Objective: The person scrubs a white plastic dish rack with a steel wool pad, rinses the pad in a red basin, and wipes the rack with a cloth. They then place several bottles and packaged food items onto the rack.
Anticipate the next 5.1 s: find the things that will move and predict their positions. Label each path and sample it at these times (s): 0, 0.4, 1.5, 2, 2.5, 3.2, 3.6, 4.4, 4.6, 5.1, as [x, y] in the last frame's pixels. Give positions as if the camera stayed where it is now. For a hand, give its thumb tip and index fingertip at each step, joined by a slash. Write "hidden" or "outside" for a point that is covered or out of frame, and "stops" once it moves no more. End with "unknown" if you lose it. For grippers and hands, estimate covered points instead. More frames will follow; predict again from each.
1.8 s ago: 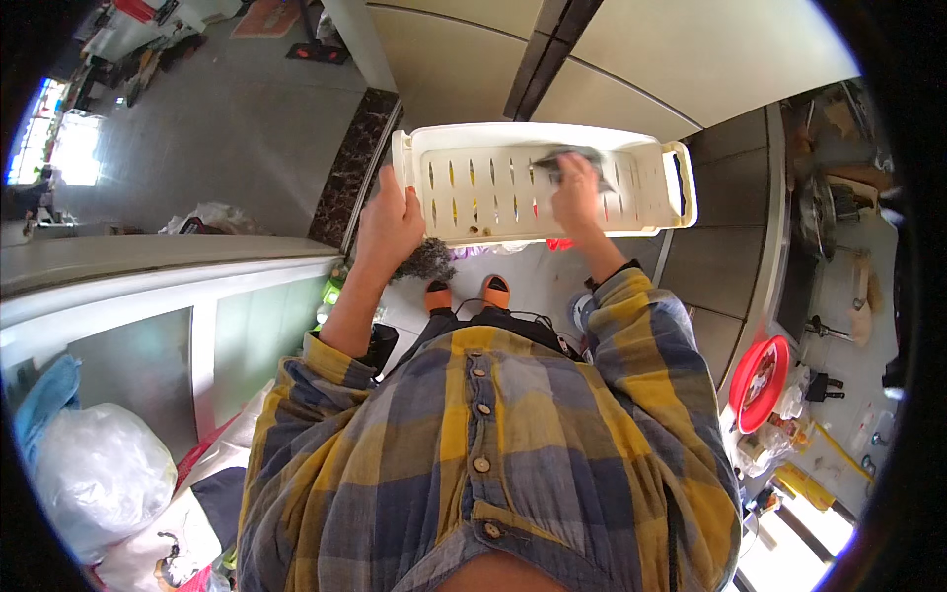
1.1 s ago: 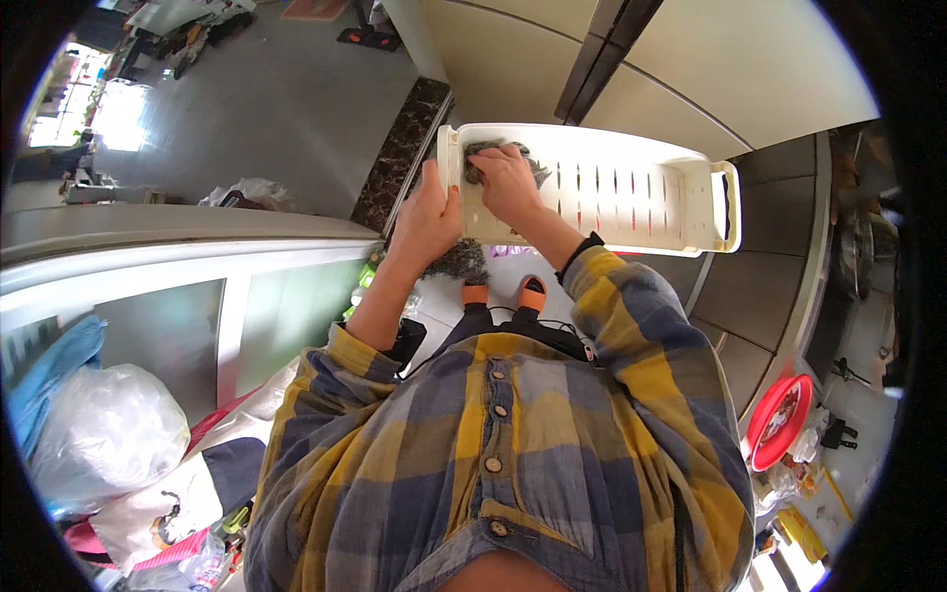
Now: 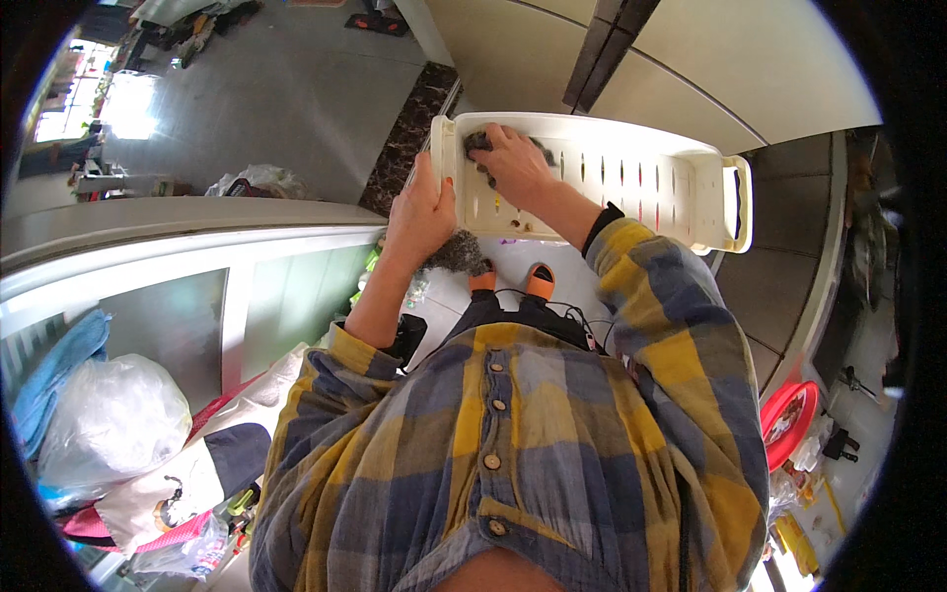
steel wool pad: [456, 252] [466, 251] [453, 227] [468, 242] [441, 247] [470, 247] stops
grey cloth: [500, 152] [477, 193] [573, 192] [573, 192] [555, 167] stops
left hand: [448, 178]/[436, 160] [454, 183]/[438, 170] [456, 161]/[422, 140] [442, 165]/[416, 143] [447, 188]/[408, 162] [456, 188]/[440, 182] stops
right hand: [495, 167]/[475, 152] [486, 225]/[478, 222] [495, 231]/[488, 191] [459, 279]/[454, 210] [563, 197]/[558, 163] [569, 197]/[560, 168] [557, 193]/[563, 169] [558, 186]/[559, 159] [556, 185]/[565, 165] [562, 188]/[560, 158]

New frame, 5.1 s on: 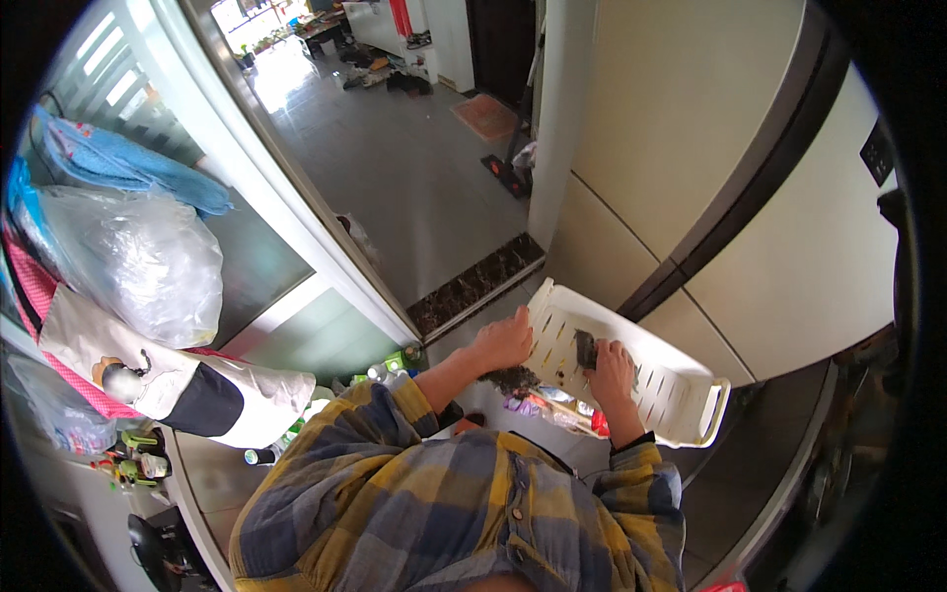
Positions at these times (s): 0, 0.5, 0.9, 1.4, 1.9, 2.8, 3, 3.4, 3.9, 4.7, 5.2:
grey cloth: [592, 352] [569, 345] [575, 354] [574, 345] [569, 346] [556, 356] [550, 356] [540, 361] [598, 374] [621, 475] [673, 396]
right hand: [590, 371]/[599, 349] [585, 332]/[586, 329] [528, 363]/[521, 359] [542, 365]/[525, 361] [537, 376]/[517, 369] [581, 378]/[552, 361] [573, 384]/[546, 366] [547, 375]/[535, 370] [607, 380]/[594, 363] [621, 487]/[635, 474] [677, 415]/[686, 397]

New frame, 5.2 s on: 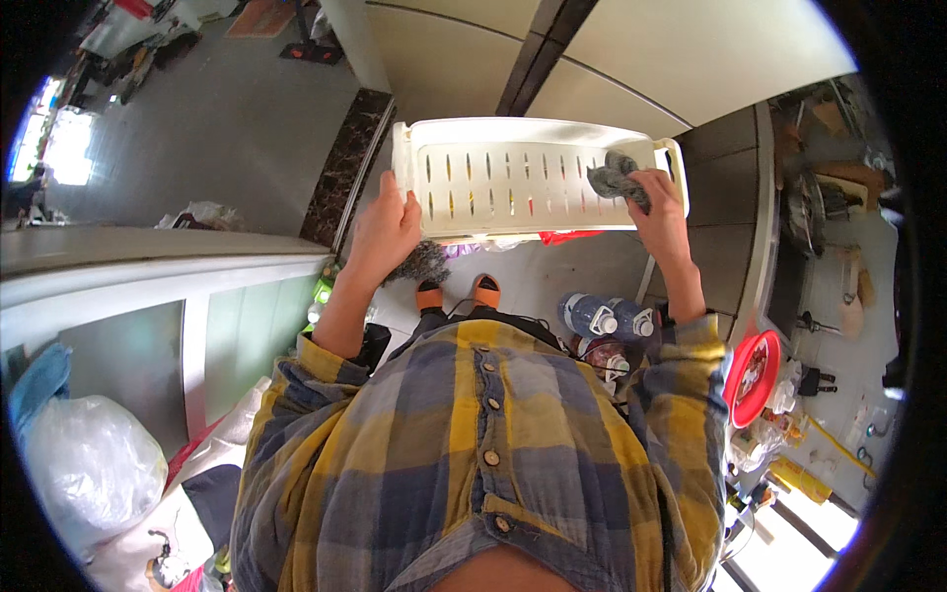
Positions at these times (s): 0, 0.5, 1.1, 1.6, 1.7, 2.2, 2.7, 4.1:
grey cloth: [618, 179] [501, 203] [570, 240] [437, 177] [442, 213] [513, 215] [459, 212] [584, 218]
right hand: [633, 198]/[635, 176] [498, 211]/[507, 213] [570, 253]/[575, 243] [447, 207]/[430, 193] [453, 228]/[438, 221] [509, 232]/[518, 226] [468, 211]/[475, 219] [592, 218]/[603, 225]

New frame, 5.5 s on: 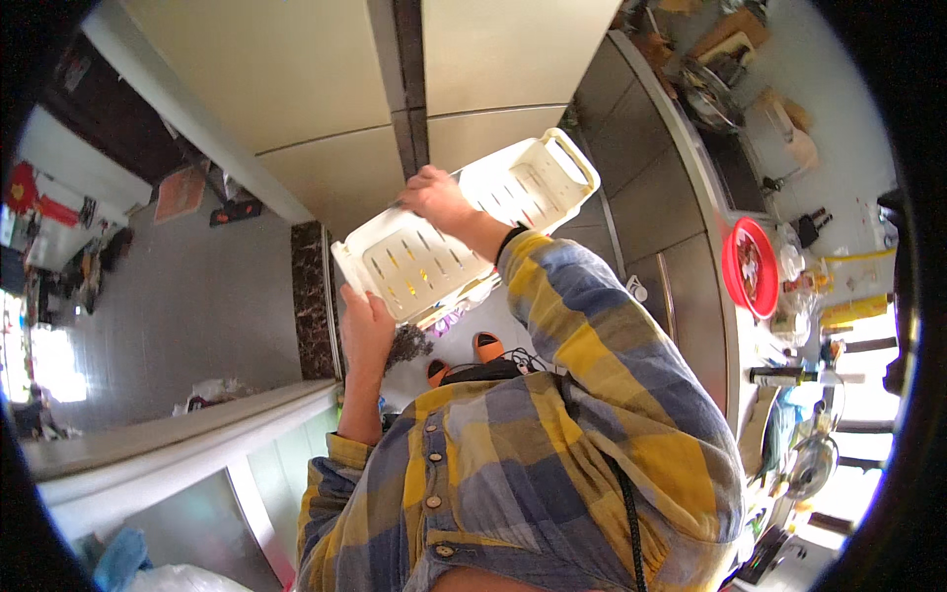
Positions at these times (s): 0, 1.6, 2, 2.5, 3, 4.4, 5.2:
white plastic tiered rack: [466, 229] [531, 268] [589, 247] stops
steel wool pad: [407, 345] [430, 312] [536, 281] [588, 267] [591, 293] [667, 283] [736, 282]
grey cloth: [405, 200] [753, 356] [757, 356] [772, 342] [762, 345] [790, 319] [790, 319]
brown cloth: [750, 265] [750, 265] [750, 265] [750, 265] [750, 265] [766, 275] [778, 261]
left hand: [373, 293]/[358, 287] [419, 257]/[386, 248] [548, 221]/[537, 211] [599, 214]/[596, 206] [601, 241]/[597, 236] [682, 238]/[676, 229] [754, 273]/[755, 267]
right hand: [411, 207]/[410, 202] [743, 348]/[735, 341] [749, 353]/[743, 342] [766, 347]/[754, 330] [741, 344]/[736, 344] [774, 264]/[766, 267] [796, 258]/[789, 254]

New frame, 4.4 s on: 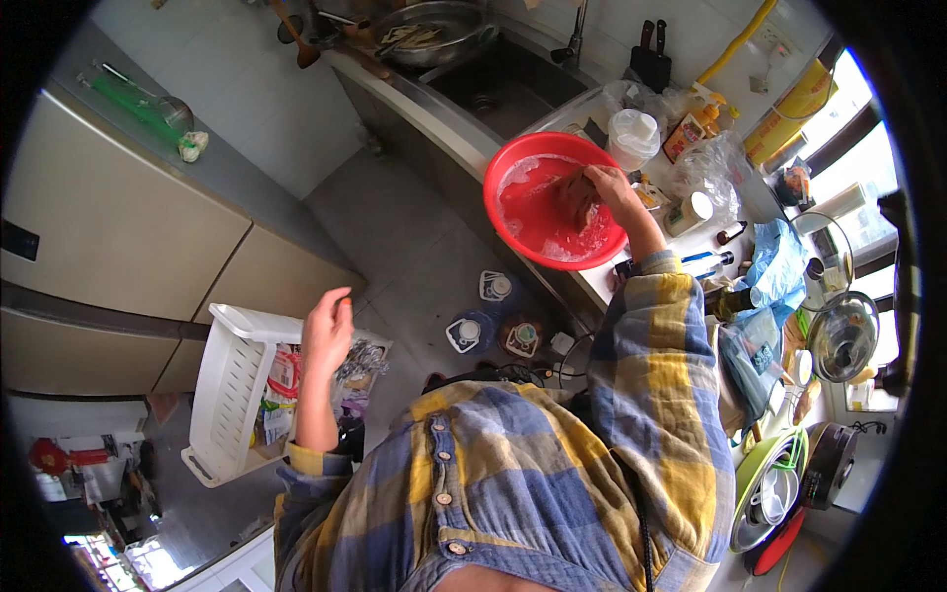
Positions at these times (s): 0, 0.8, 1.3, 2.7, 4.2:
steel wool pad: [360, 363] [539, 240] [536, 209] [532, 204] [539, 220]
brown cloth: [579, 198] [575, 170] [560, 185] [553, 177] [565, 193]
left hand: [349, 302]/[350, 291] [562, 206]/[566, 193] [561, 175]/[568, 182] [561, 199]/[563, 195] [558, 193]/[557, 188]
right hand: [588, 170]/[578, 183] [602, 141]/[586, 146] [564, 221]/[579, 173] [578, 194]/[562, 158] [559, 208]/[563, 202]

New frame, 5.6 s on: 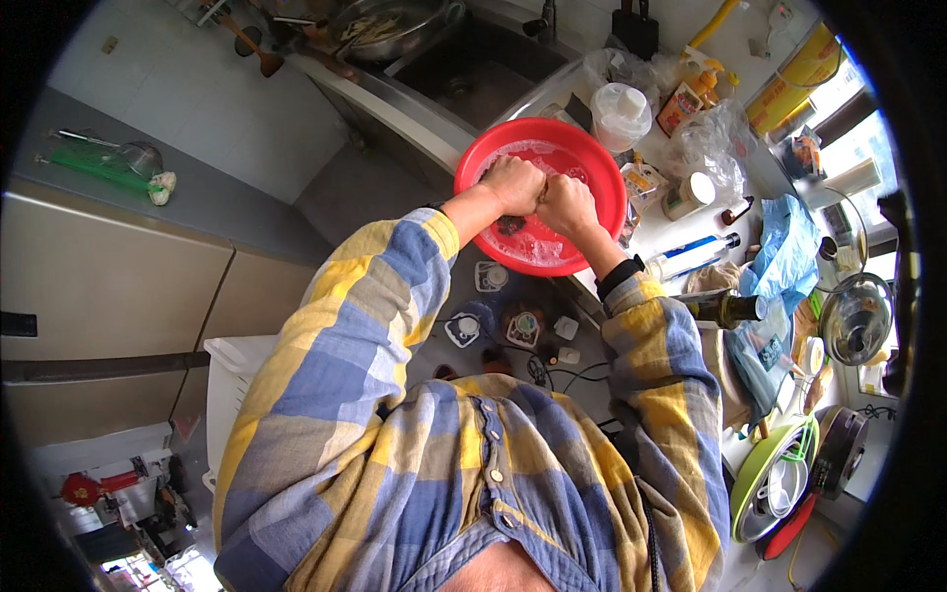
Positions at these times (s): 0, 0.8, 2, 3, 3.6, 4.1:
white plastic tiered rack: [234, 388] [234, 388] [234, 388] [205, 459] [211, 459] [235, 436]
steel wool pad: [511, 223] [520, 225] [296, 501] [283, 505] [278, 501] [287, 485]
brown cloth: [543, 192] [552, 181] [275, 474] [234, 475] [244, 475] [213, 468]
left hand: [535, 196]/[528, 192] [536, 194]/[529, 171] [269, 471]/[270, 458] [254, 490]/[249, 484] [248, 479]/[239, 475] [260, 469]/[250, 468]
right hand: [543, 198]/[548, 196] [545, 197]/[547, 173] [246, 452]/[254, 448] [249, 481]/[239, 481] [254, 478]/[253, 479] [229, 480]/[225, 475]

